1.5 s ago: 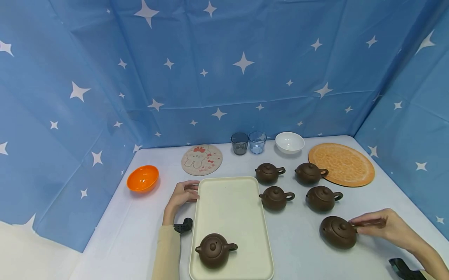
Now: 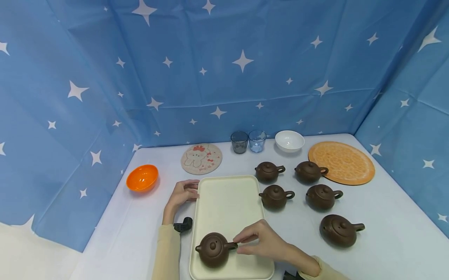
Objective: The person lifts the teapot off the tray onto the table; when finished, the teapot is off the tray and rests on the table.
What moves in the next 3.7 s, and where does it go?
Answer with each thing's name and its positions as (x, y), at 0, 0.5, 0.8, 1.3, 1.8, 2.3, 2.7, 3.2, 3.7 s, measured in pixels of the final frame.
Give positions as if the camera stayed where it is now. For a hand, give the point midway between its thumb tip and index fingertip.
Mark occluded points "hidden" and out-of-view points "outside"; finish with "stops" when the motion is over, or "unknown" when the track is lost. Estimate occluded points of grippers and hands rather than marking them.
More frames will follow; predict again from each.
round brown clay teapot: (214, 250) (214, 250) (213, 249) (213, 249) (214, 249) (232, 234) (258, 231) (279, 235) (284, 236)
right hand: (239, 247) (231, 249) (230, 249) (230, 248) (231, 246) (249, 231) (276, 228) (298, 232) (302, 233)

